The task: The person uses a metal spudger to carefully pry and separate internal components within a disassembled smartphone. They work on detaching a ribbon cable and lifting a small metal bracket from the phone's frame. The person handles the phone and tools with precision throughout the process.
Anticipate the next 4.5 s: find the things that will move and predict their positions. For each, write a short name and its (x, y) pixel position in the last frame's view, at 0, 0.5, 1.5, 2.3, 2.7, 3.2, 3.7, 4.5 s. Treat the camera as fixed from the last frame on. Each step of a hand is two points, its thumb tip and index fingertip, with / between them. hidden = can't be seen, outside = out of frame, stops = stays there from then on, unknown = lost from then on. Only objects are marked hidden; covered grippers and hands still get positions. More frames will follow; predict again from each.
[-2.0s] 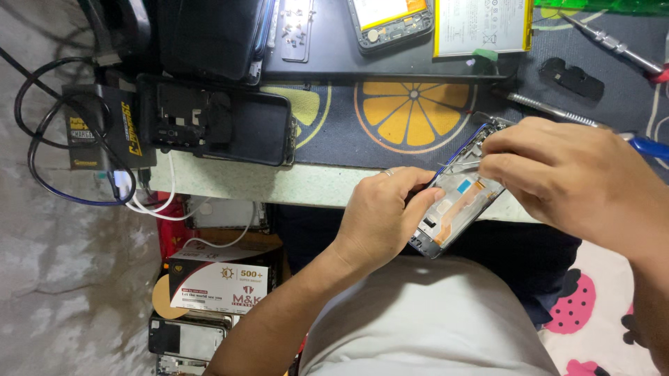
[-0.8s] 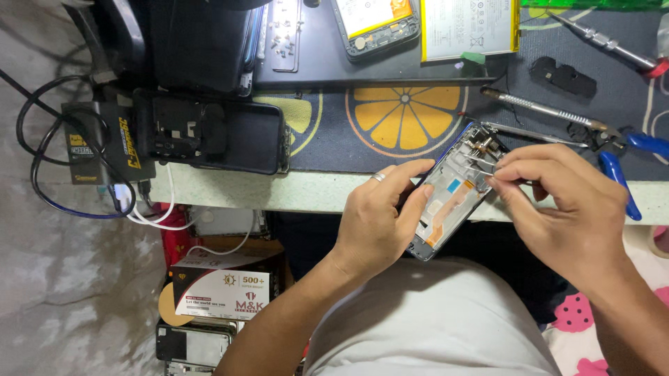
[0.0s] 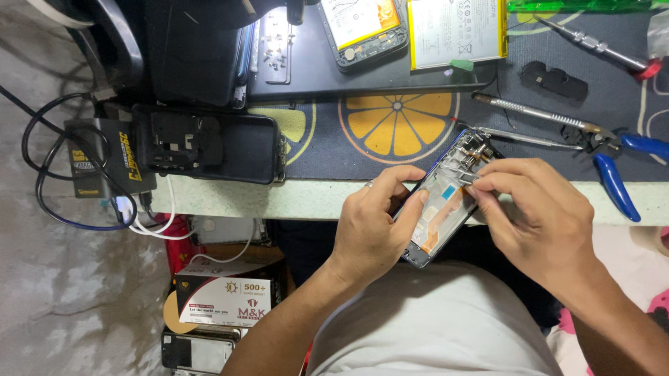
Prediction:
open smartphone frame with orange ribbon cable: (446, 198) (445, 200) (445, 199) (447, 208) (447, 209) (441, 214) (439, 216) (440, 211)
curved metal tweezers: (466, 176) (462, 184) (462, 184) (468, 191) (467, 191) (462, 196) stops
left hand: (425, 196)/(419, 175) (425, 197)/(418, 181) (426, 200)/(417, 190) (433, 216)/(427, 183) (434, 219)/(427, 189) (431, 220)/(420, 195) (429, 222)/(422, 187) (429, 215)/(416, 189)
right hand: (479, 190)/(484, 180) (476, 200)/(477, 187) (476, 197)/(473, 185) (482, 200)/(478, 193) (474, 193)/(475, 192) (468, 199)/(470, 196) (470, 204)/(473, 200) (462, 198)/(471, 197)

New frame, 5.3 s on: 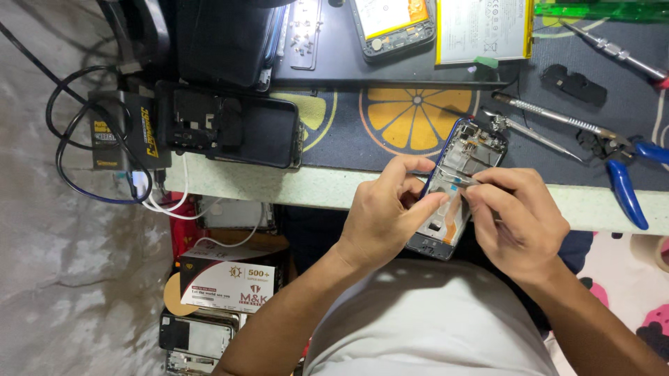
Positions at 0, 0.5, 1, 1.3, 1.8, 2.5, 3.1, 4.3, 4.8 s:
open smartphone frame with orange ribbon cable: (455, 190) (453, 191) (454, 195) (453, 195) (453, 194) (452, 193) (450, 194) (419, 154) (426, 177)
curved metal tweezers: (465, 182) (465, 183) (467, 187) (468, 186) (467, 186) (466, 184) (464, 185) (505, 150) (506, 137)
left hand: (444, 197)/(428, 169) (442, 197)/(427, 174) (446, 198)/(428, 181) (448, 196)/(425, 186) (446, 196)/(429, 179) (443, 195)/(428, 178) (443, 193)/(421, 187) (396, 131)/(395, 123) (403, 164)/(395, 167)
right hand: (472, 188)/(476, 185) (468, 191)/(478, 188) (468, 192)/(479, 191) (467, 192)/(478, 189) (466, 192)/(478, 189) (465, 190)/(477, 187) (467, 190)/(476, 189) (522, 165)/(524, 161) (519, 155)/(518, 151)

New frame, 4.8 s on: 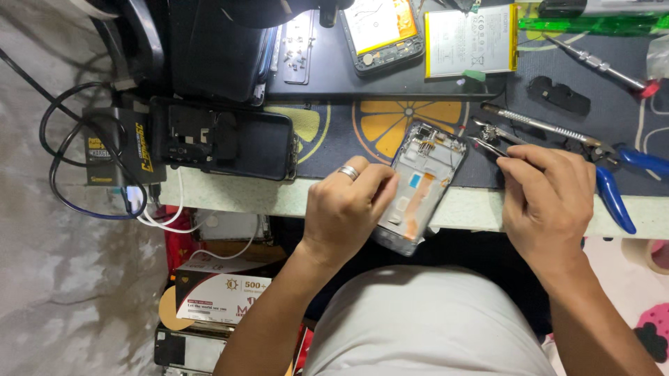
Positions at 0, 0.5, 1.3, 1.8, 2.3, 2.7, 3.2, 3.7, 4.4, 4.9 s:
open smartphone frame with orange ribbon cable: (418, 188) (424, 192) (419, 200) (420, 198) (423, 199) (427, 199) stops
curved metal tweezers: (493, 149) (484, 156) (533, 186) (533, 186) (533, 186) (533, 186) (506, 170) (497, 167) stops
left hand: (396, 176)/(388, 179) (409, 180)/(399, 170) (419, 192)/(403, 176) (422, 191)/(401, 177) (421, 189)/(401, 176) (420, 191)/(405, 165) (424, 179)/(423, 123) (423, 177)/(420, 133) (423, 181)/(424, 142) (416, 182)/(416, 149)
right hand: (507, 166)/(504, 162) (490, 162)/(491, 158) (419, 165)/(426, 149) (428, 167)/(444, 139) (434, 161)/(440, 147) (473, 162)/(479, 149) (517, 181)/(524, 171) (509, 176)/(514, 169) stops

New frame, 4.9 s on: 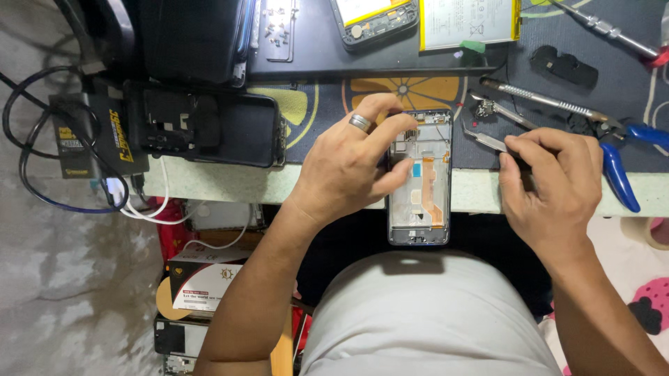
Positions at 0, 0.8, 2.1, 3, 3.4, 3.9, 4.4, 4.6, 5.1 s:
open smartphone frame with orange ribbon cable: (420, 178) (412, 152) (393, 158) (385, 146) (387, 146) (393, 144) (392, 145) stops
curved metal tweezers: (493, 143) (491, 144) (492, 143) (522, 151) stops
silver precision screwdriver with red cap: (608, 29) (608, 29) (608, 29) (608, 29) (608, 29) (608, 29) (651, 31) (648, 113) (515, 121)
left hand: (408, 164)/(407, 128) (393, 142)/(380, 105) (417, 192)/(396, 122) (415, 182)/(379, 132) (415, 185)/(384, 121) (420, 181)/(384, 126) (418, 181)/(386, 118) (418, 185)/(386, 119) (418, 186)/(386, 120)
right hand: (507, 154)/(511, 147) (504, 153)/(511, 148) (506, 152)/(511, 144) (610, 120)/(611, 115) (648, 104)/(642, 97) outside (665, 66)/outside (630, 131)/(634, 127) (514, 124)/(541, 96)

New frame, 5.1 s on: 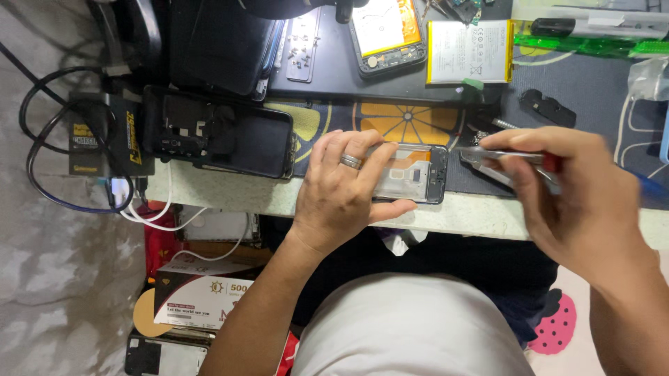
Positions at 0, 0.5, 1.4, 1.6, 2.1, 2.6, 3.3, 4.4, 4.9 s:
silver precision screwdriver with red cap: (507, 156) (484, 153) (476, 124) (460, 134) (460, 131) (457, 133) (458, 136) (500, 145) (493, 146)
left hand: (417, 210)/(391, 147) (417, 209)/(388, 146) (414, 203)/(390, 145) (413, 203)/(390, 147) (415, 202)/(386, 143) (420, 213)/(414, 199) (432, 213)/(426, 203) (419, 172)/(417, 154) (412, 171)/(412, 173)
right hand: (509, 157)/(533, 135) (474, 156)/(487, 133) (448, 145)/(469, 117) (449, 149)/(462, 122) (449, 147)/(465, 122) (447, 146)/(458, 119) (447, 153)/(456, 123) (476, 155)/(509, 124) (476, 152)/(506, 121)

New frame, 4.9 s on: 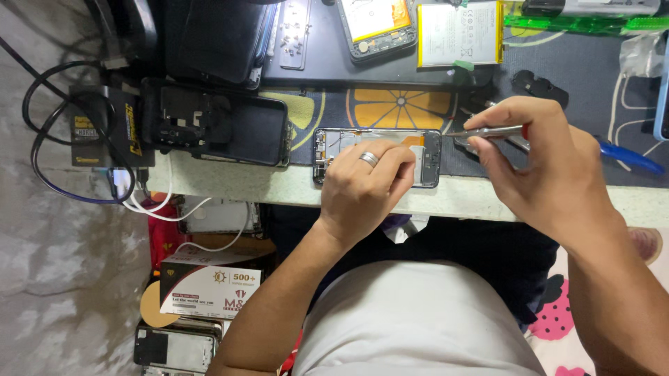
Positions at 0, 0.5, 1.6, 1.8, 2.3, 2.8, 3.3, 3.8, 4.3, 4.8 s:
silver precision screwdriver with red cap: (488, 133) (480, 127) (458, 121) (457, 126) (456, 119) (460, 119) (465, 119) (469, 124) (476, 123) (511, 142)
left hand: (408, 159)/(407, 160) (410, 160)/(407, 161) (417, 164)/(410, 163) (415, 163)/(412, 162) (445, 174)/(451, 171) (470, 145)/(473, 147) (443, 185)/(423, 149) (433, 196)/(423, 149) (431, 199)/(416, 153) (423, 162)/(417, 157)
right hand: (471, 137)/(499, 104) (461, 134)/(484, 105) (455, 128)/(480, 118) (454, 133)/(463, 120) (453, 127)/(463, 111) (462, 126)/(466, 112) (461, 133)/(458, 109) (457, 136)/(467, 108) (461, 142)/(475, 108) (498, 146)/(528, 127)

